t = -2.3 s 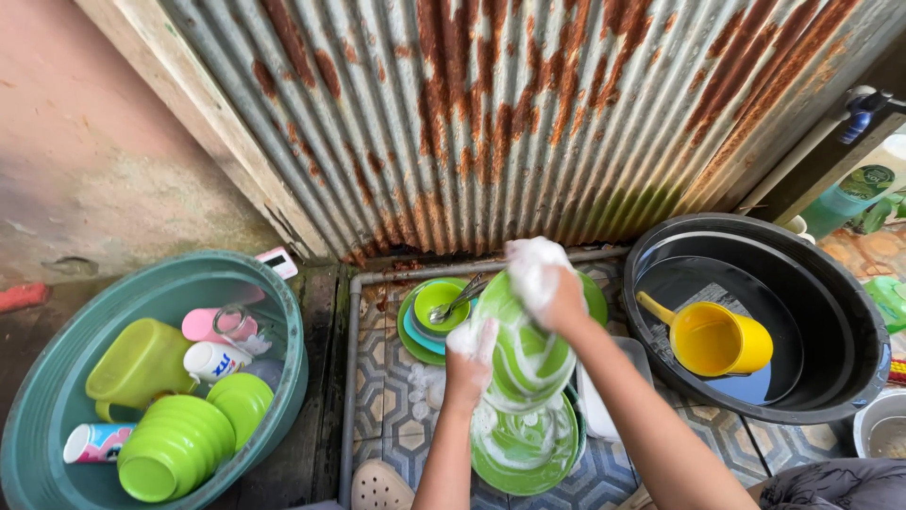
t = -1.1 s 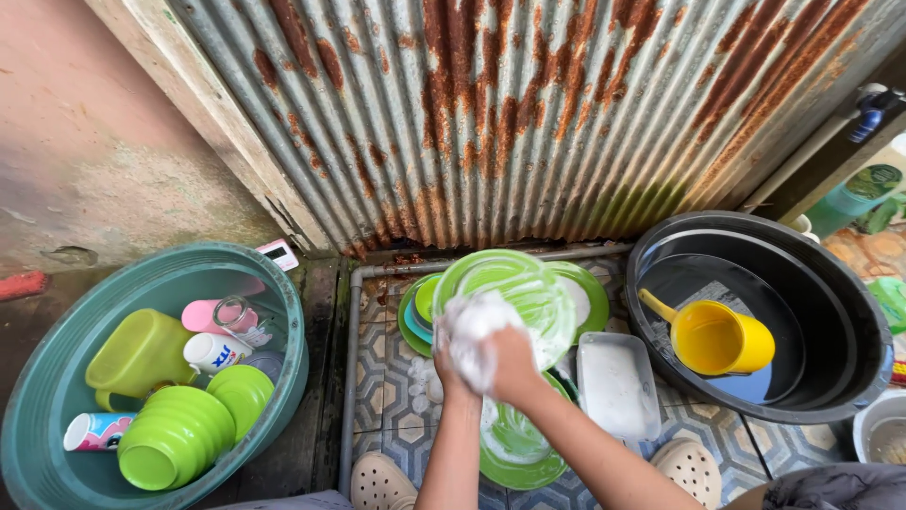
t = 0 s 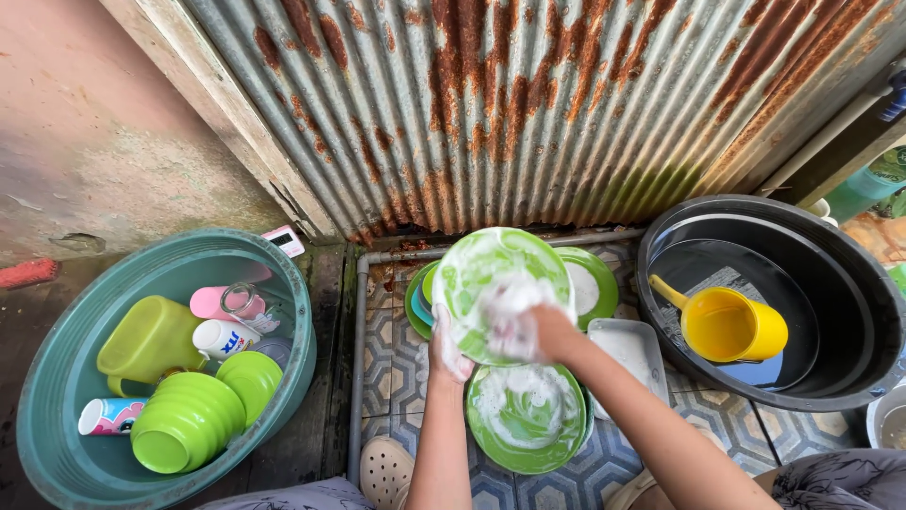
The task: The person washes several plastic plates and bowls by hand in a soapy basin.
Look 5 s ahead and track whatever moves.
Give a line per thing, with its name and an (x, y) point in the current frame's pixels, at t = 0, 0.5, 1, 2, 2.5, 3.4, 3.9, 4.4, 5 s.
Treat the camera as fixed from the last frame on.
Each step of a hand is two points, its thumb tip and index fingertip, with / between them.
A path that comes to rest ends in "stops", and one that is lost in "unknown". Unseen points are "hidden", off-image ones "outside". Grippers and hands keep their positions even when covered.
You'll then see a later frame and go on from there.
green plastic plate: (504, 295) (517, 293) (516, 284) (484, 284) (489, 277) (510, 294) (484, 295) (496, 279) (496, 291)
soapy pink sponge: (510, 315) (539, 264) (486, 315) (519, 324) (516, 318) (496, 348) (522, 332) (502, 337) (538, 295)
left hand: (441, 303)/(462, 287) (456, 300)/(469, 284) (454, 314)/(461, 305) (427, 288)/(440, 283) (446, 294)/(459, 299) (452, 302)/(463, 298) (425, 301)/(445, 291) (447, 309)/(469, 299) (446, 298)/(468, 293)
right hand: (491, 342)/(489, 313) (507, 273)/(512, 233) (485, 353)/(474, 313) (513, 351)/(488, 325) (511, 352)/(497, 324) (504, 366)/(495, 340) (517, 348)/(493, 328) (497, 351)/(485, 325) (505, 332)/(516, 325)

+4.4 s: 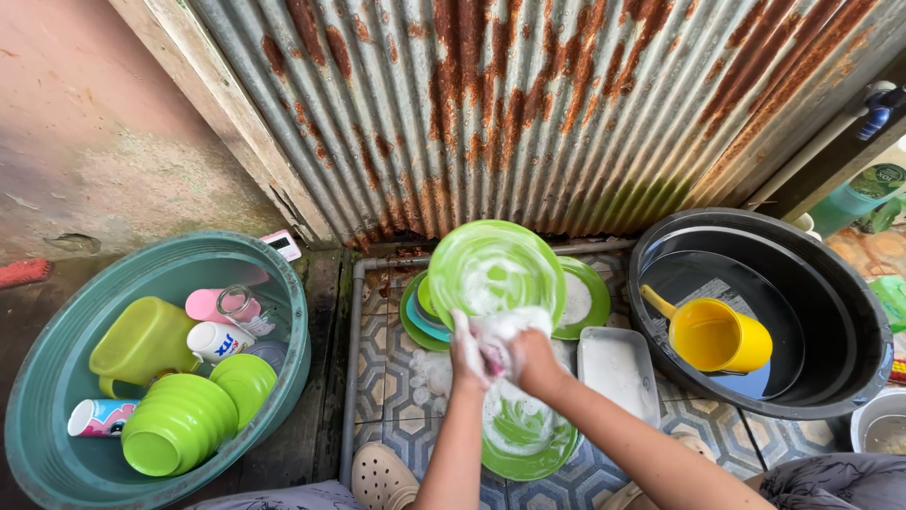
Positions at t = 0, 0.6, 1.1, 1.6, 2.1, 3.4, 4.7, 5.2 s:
green plastic plate: (497, 285) (496, 297) (523, 313) (546, 322) (518, 311) (505, 313) (548, 310) (510, 372)
soapy pink sponge: (501, 343) (539, 302) (554, 276) (529, 275) (498, 337) (565, 271) hidden (570, 330)
left hand: (448, 313)/(470, 305) (446, 303)/(469, 298) (465, 307)/(486, 293) (471, 311)/(495, 300) (447, 308)/(469, 295) (440, 313)/(423, 310) (553, 339)/(549, 343) (511, 419)/(521, 408)
right hand: (496, 357)/(484, 331) (504, 338)/(516, 331) (513, 292)/(528, 266) (501, 285)/(511, 270) (498, 354)/(510, 358) (541, 276)/(524, 258) (555, 258)/(529, 266) (574, 313)/(556, 306)

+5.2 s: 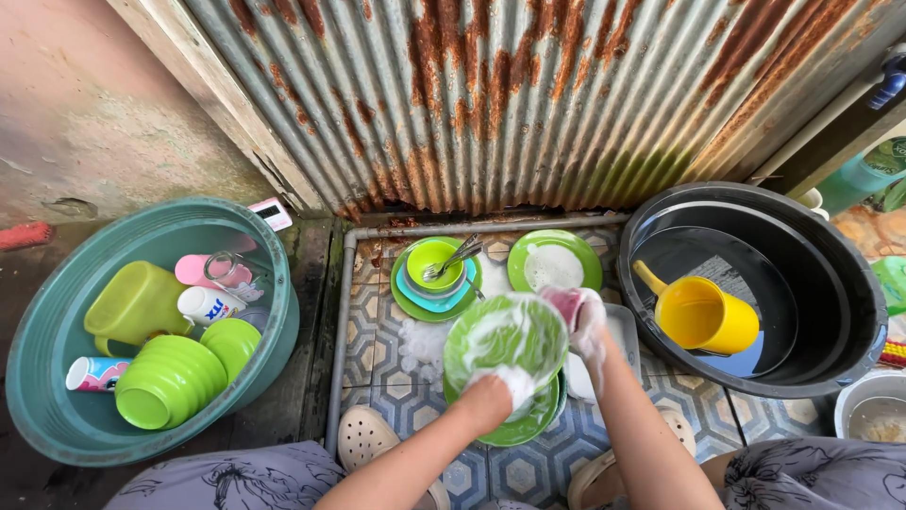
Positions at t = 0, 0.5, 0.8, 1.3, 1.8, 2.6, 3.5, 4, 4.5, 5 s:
green plastic plate: (505, 350) (522, 365) (540, 436) stops
green plastic plate: (553, 268) (553, 268) (553, 268) (553, 268) (553, 268) (573, 232) (727, 441) hidden (591, 447) (629, 482)
soapy pink sponge: (569, 310) (606, 338) (652, 372) (588, 387) (582, 389) (586, 386) (542, 278) (492, 345) (541, 324) (569, 289)
left hand: (507, 397)/(518, 387) (556, 428)/(533, 412) (600, 301)/(590, 300) (612, 235)/(613, 231) (517, 317)/(512, 315) (514, 295)/(509, 291) (473, 309)/(485, 307) (463, 316)/(479, 312) (458, 326)/(472, 317) (459, 311)/(474, 304)
right hand: (574, 293)/(556, 286) (595, 327)/(602, 320) (618, 305)/(617, 297) (581, 391)/(591, 380) (570, 398)/(581, 377) (573, 395)/(580, 377) (508, 305)/(520, 265) (488, 355)/(479, 307) (529, 336)/(549, 328) (528, 315)/(525, 266)

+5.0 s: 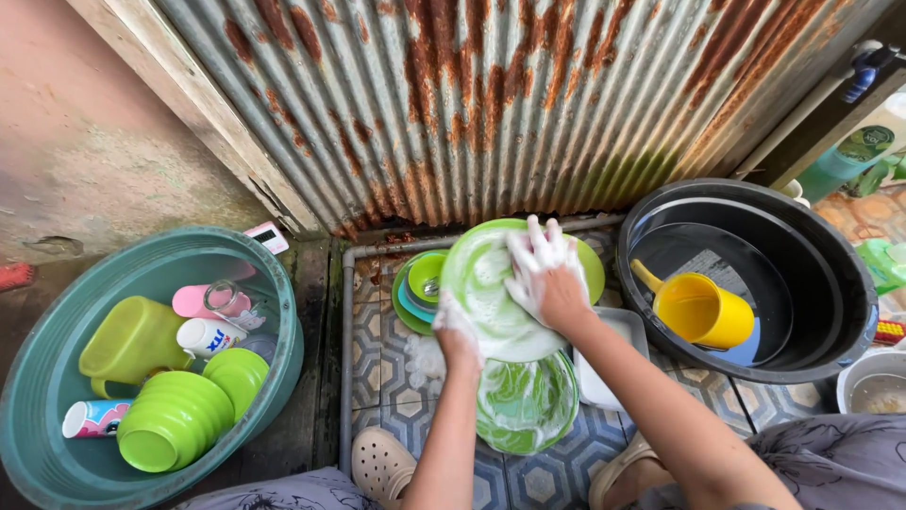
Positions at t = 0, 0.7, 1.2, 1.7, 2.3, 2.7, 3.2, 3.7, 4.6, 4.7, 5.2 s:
green plastic plate: (512, 290) (493, 284) (499, 275) (503, 281) (478, 275) (484, 271) (498, 277) (473, 287) (483, 277) (494, 282) (480, 281)
soapy pink sponge: (538, 268) (493, 334) (496, 309) (478, 322) (505, 312) (504, 306) (486, 330) (512, 325) (497, 318) (491, 331) (527, 292)
left hand: (441, 297)/(455, 291) (433, 297)/(453, 290) (439, 302)/(451, 295) (446, 294)/(469, 287) (425, 297)/(444, 288) (433, 296)/(457, 288) (446, 300)/(470, 291) (421, 299)/(438, 292) (434, 299)/(458, 293) (439, 302)/(457, 303) (427, 299)/(451, 287)
right hand: (503, 294)/(498, 250) (491, 363)/(461, 320) (499, 346)/(502, 337) (485, 352)/(470, 324) (487, 347)/(482, 302) (495, 336)/(476, 294) (487, 351)/(477, 328) (500, 355)/(490, 330) (490, 345)/(488, 334) (481, 357)/(460, 334) (506, 335)/(521, 322)

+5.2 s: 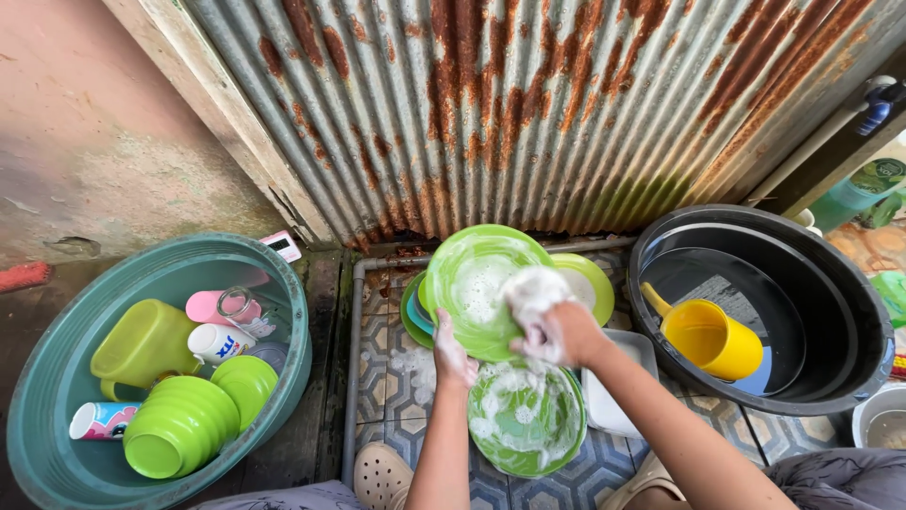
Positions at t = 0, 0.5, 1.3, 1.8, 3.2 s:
green plastic plate: (490, 292) (518, 306) (509, 306) (499, 299) (510, 304)
soapy pink sponge: (535, 303) (563, 274) (503, 330) (522, 302) (540, 278)
left hand: (435, 308)/(459, 297) (456, 307)/(473, 293) (447, 309)/(473, 298) (440, 303)/(463, 286) (450, 308)/(466, 293)
right hand: (514, 347)/(528, 333) (538, 297)/(530, 254) (501, 358)/(482, 329) (507, 340)/(499, 327) (510, 298)/(512, 279)

